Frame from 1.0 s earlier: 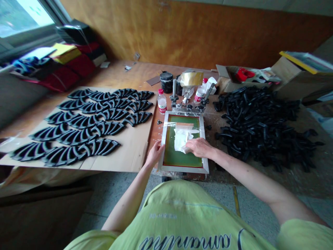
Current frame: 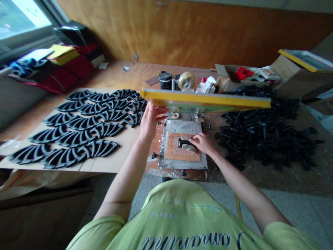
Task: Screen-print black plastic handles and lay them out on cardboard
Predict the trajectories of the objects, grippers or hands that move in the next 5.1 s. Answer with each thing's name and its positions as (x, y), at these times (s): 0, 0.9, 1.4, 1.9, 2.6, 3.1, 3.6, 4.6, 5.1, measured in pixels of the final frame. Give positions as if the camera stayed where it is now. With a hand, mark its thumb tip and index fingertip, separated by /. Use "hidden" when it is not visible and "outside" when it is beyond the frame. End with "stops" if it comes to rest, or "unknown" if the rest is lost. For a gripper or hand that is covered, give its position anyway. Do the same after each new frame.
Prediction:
screen printing frame with green mesh: (200, 103) (196, 100) (196, 100) (186, 141) (183, 142) (183, 142) (199, 117) (202, 99) (202, 99)
small clear squeegee: hidden hidden hidden (186, 119) (185, 147) (185, 141) (187, 101) stops
black plastic handle: (186, 143) (135, 150) (136, 150) stops
black plastic handle: hidden (231, 145) (188, 145) hidden hidden hidden (186, 143) hidden hidden
black plastic handle: hidden hidden hidden hidden hidden hidden hidden (221, 137) (184, 144)
left hand: (151, 101)/(160, 102) (141, 151)/(138, 156) (149, 105)/(154, 106) (156, 138)/(161, 138) (163, 148)/(162, 146) (163, 148)/(161, 145) (151, 109)/(160, 109) unknown
right hand: (192, 139)/(195, 139) (231, 147)/(234, 147) (191, 145)/(185, 142) (210, 133)/(205, 133) (189, 147)/(187, 149) (185, 144)/(181, 141) (205, 124)/(206, 126) (225, 136)/(221, 135) (190, 146)/(182, 142)

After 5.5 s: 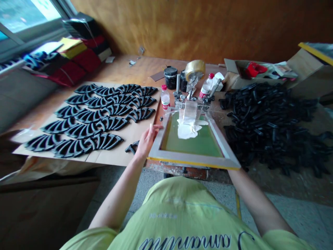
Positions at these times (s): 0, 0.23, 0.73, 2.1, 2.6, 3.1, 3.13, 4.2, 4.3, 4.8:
screen printing frame with green mesh: (190, 137) (185, 139) (185, 140) (207, 95) (207, 95) (207, 95) (207, 95) (186, 139) stops
small clear squeegee: (190, 111) (190, 111) (188, 146) hidden hidden hidden hidden (186, 131) (186, 141) (186, 147)
black plastic handle: hidden hidden hidden (183, 137) (121, 155) hidden hidden (128, 153) stops
black plastic handle: hidden hidden hidden hidden (226, 146) (190, 141) (188, 143) hidden hidden hidden
left hand: (153, 124)/(162, 128) (165, 144)/(162, 138) (165, 145)/(163, 141) (181, 138)/(185, 142) (132, 150)/(137, 157) unknown

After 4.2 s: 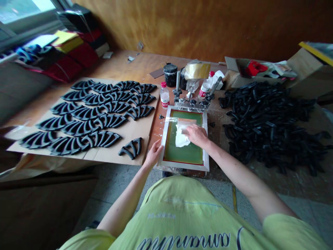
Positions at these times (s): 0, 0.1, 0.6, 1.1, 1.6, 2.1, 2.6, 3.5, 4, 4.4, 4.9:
screen printing frame with green mesh: (185, 138) (185, 137) (185, 138) (192, 133) (207, 91) stops
small clear squeegee: (186, 130) (185, 139) (186, 145) (192, 109) stops
black plastic handle: (139, 145) (139, 145) (139, 145) (139, 145) (139, 145) (139, 145) (139, 145) (141, 141) (144, 123) (141, 123) (140, 124)
black plastic handle: (133, 147) (133, 147) (133, 147) (133, 147) (133, 147) (133, 147) (133, 147) (134, 142) (139, 123) (135, 123) (134, 124)
black plastic handle: (126, 151) (126, 151) (126, 151) (126, 151) (126, 151) (126, 151) (126, 151) (128, 145) (132, 124) (128, 125) (127, 127)
black plastic handle: hidden hidden hidden hidden (186, 134) (124, 152) (123, 152) (121, 152) (126, 128) (122, 129) (121, 130)
black plastic handle: hidden hidden hidden hidden hidden hidden (232, 157) (186, 139) (185, 138) stops
left hand: (163, 146)/(160, 141) (163, 146)/(160, 141) (162, 146)/(162, 143) (153, 124)/(161, 126) (172, 126)/(177, 130) (134, 148)/(137, 151) unknown
right hand: (186, 134)/(186, 134) (189, 140)/(186, 141) (190, 145)/(184, 143) (216, 110)/(217, 108) (188, 138)/(190, 139) unknown

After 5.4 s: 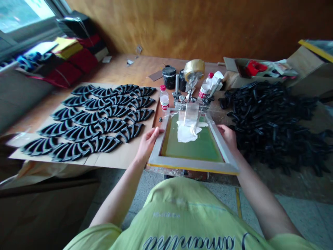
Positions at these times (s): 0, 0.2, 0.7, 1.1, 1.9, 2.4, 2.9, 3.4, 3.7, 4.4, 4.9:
screen printing frame with green mesh: (190, 140) (187, 142) (185, 141) (185, 142) (216, 98) (216, 98) (216, 98) (216, 98) (216, 98) (198, 127) (186, 142)
small clear squeegee: (191, 113) (191, 113) (188, 148) (187, 140) hidden hidden hidden hidden hidden (194, 104) (187, 128)
black plastic handle: hidden hidden hidden hidden (188, 141) (162, 131) (145, 127) (144, 127) (145, 126) (146, 127) (146, 129)
black plastic handle: hidden hidden hidden hidden hidden hidden hidden (230, 128) (205, 133) (185, 143) hidden
left hand: (159, 128)/(164, 131) (166, 143)/(163, 137) (166, 144)/(164, 139) (167, 144)/(164, 138) (162, 114)/(168, 115) (165, 137)/(164, 140) (148, 133)/(145, 132) (145, 133)/(141, 129) (153, 129)/(151, 126) (143, 114)/(160, 118) (165, 148)/(163, 142)

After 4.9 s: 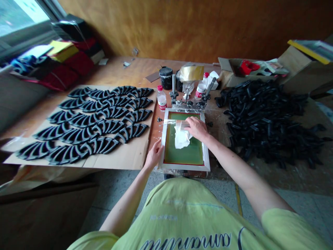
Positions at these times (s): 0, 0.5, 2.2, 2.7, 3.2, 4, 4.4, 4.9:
screen printing frame with green mesh: (184, 140) (184, 139) (197, 92) (197, 92) (197, 92) (188, 136) (185, 140) (185, 139)
small clear squeegee: (185, 125) (188, 140) hidden hidden hidden (187, 114) (184, 126) (187, 140)
black plastic handle: hidden hidden hidden (221, 147) (197, 137) hidden hidden hidden
right hand: (184, 128)/(184, 122) (189, 142)/(188, 143) (229, 159)/(222, 151) (225, 152)/(225, 150) (199, 138)/(199, 135) (210, 129)/(205, 125) (184, 129)/(184, 125) (187, 143)/(186, 145)

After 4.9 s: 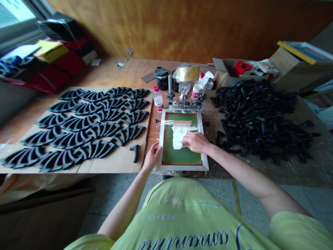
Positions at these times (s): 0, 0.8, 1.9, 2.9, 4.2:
screen printing frame with green mesh: (183, 140) (187, 134) (206, 95) (186, 137) (182, 139)
small clear squeegee: (185, 141) (185, 110) (185, 110) (185, 110) (182, 142)
left hand: (162, 147)/(160, 143) (148, 127)/(157, 128) (132, 153)/(129, 158) (151, 132)/(158, 134) (162, 148)/(160, 145)
right hand: (185, 144)/(184, 145) (209, 108)/(209, 105) (215, 149)/(216, 149) (206, 128)/(201, 125) (183, 144)/(180, 142)

